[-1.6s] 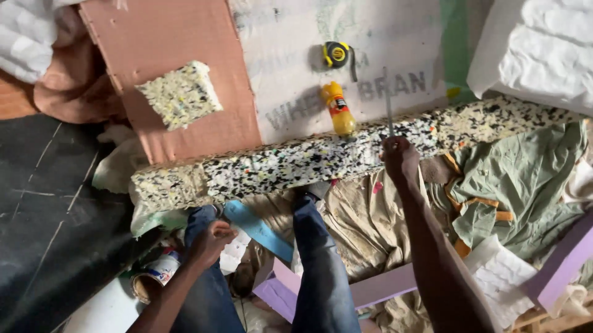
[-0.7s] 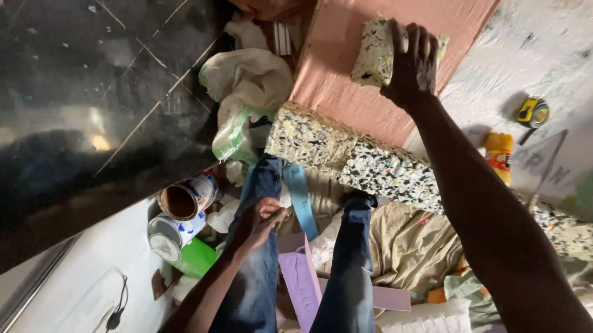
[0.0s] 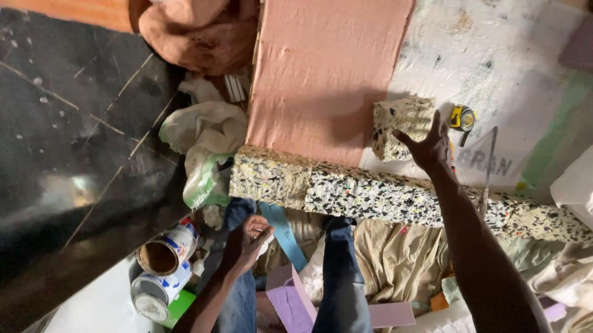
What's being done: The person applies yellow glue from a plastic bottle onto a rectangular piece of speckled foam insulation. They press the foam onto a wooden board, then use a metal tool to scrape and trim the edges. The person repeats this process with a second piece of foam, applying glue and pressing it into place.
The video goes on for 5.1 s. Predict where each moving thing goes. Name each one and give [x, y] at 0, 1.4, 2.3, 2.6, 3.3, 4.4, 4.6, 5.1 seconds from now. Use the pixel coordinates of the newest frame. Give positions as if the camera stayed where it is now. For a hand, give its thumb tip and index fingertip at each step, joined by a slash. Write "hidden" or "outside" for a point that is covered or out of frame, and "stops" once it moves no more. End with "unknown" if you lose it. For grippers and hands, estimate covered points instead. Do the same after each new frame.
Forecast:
plastic bottle of yellow glue: [450, 155] [443, 162] [265, 104] [271, 111] [274, 116] [268, 123] [288, 92] [294, 87]
left hand: [271, 229]/[266, 224] [320, 254]/[315, 252] [275, 171]/[245, 150] [271, 169]/[240, 150] stops
right hand: [397, 134]/[441, 109] [439, 165]/[448, 167] [255, 107]/[271, 95] [258, 106]/[271, 104] [258, 116]/[275, 100] [260, 126]/[271, 108] [277, 103]/[295, 84] [276, 97]/[290, 84]

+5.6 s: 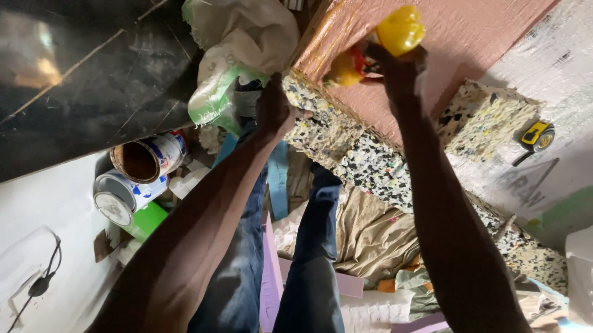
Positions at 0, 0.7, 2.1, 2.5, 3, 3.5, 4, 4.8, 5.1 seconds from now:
small speckled foam block: [488, 122] [488, 122] [487, 188] [449, 170] [393, 133] [363, 123] [344, 98] [304, 122] [316, 135]
plastic bottle of yellow glue: [372, 50] [354, 56] [589, 252] [554, 212] [490, 190] [479, 169] [438, 167] [459, 171] [490, 159]
left hand: [313, 114]/[282, 80] [313, 115]/[279, 74] [446, 184]/[512, 152] [403, 184]/[459, 128] [357, 160]/[387, 79] [332, 155]/[355, 66] [317, 142]/[331, 43] [281, 118]/[301, 104] [285, 109]/[305, 112]
right hand: [364, 47]/[379, 37] [359, 47]/[362, 47] [589, 250]/[592, 239] [546, 215]/[572, 204] [487, 189]/[528, 173] [471, 163]/[509, 150] [431, 164]/[479, 138] [476, 164]/[492, 149] [495, 160]/[515, 149]

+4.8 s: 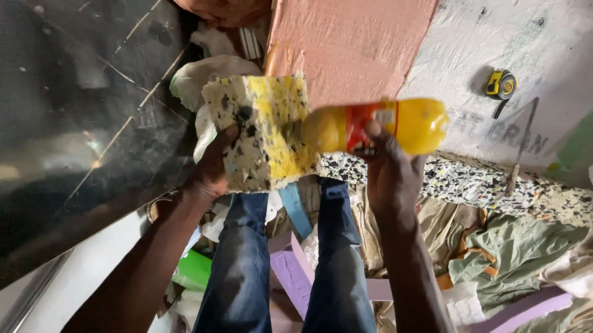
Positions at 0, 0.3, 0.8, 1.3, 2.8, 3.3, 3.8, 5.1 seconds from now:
small speckled foam block: [262, 132] [278, 140] [275, 136] [265, 147] [284, 72] [289, 79] [291, 78] [257, 88]
plastic bottle of yellow glue: [371, 128] [386, 111] [384, 126] [388, 116] [399, 110] [400, 119] [413, 125] [404, 122]
left hand: [243, 134]/[261, 121] [248, 128]/[269, 127] [252, 122]/[270, 122] [238, 136]/[257, 133] [274, 63]/[307, 61] [290, 67]/[308, 61] [256, 88]/[300, 67] [282, 129]/[234, 103]
right hand: [373, 117]/[391, 103] [383, 110]/[404, 97] [378, 123]/[414, 97] [385, 118]/[411, 103] [396, 97]/[398, 107] [396, 102]/[403, 114] [406, 112]/[430, 120] [249, 95]/[250, 44]

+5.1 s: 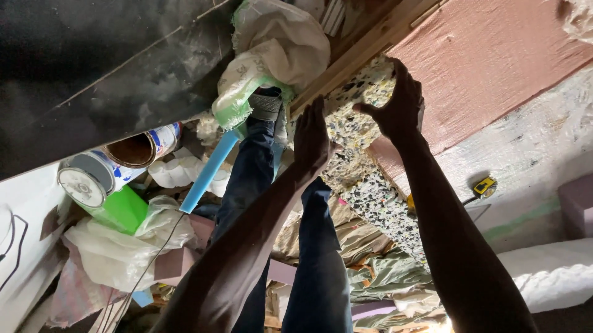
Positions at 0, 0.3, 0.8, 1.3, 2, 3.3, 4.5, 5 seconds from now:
small speckled foam block: [357, 102] [357, 104] [360, 102] [362, 101] [363, 105] [384, 105] [392, 120] [392, 120]
long speckled foam strip: hidden hidden hidden hidden hidden hidden [391, 252] [424, 246]
left hand: [343, 146]/[320, 97] [342, 144]/[331, 94] [340, 153]/[340, 99] [344, 146]/[334, 93] [324, 150]/[329, 119] [328, 129]/[371, 107] [362, 261]/[359, 248] [424, 296]/[417, 279]
right hand: [350, 106]/[389, 62] [346, 107]/[389, 63] [357, 117]/[391, 69] [361, 114]/[401, 62] [356, 105]/[399, 71] [372, 218]/[373, 218] [382, 243]/[370, 245] unknown

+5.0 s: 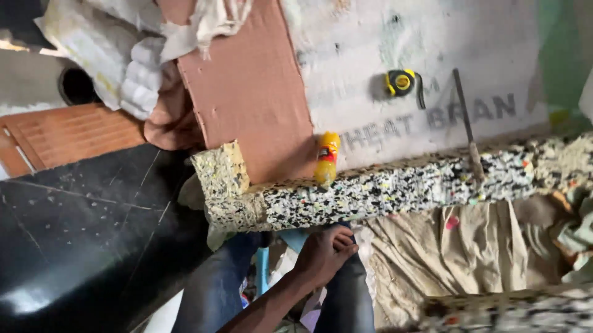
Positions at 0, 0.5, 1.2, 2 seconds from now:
long speckled foam strip: [387, 187] [211, 150] [161, 173] [193, 167]
left hand: [358, 246]/[353, 233] [197, 168]/[220, 148] [135, 194]/[161, 182] [199, 184]/[186, 185]

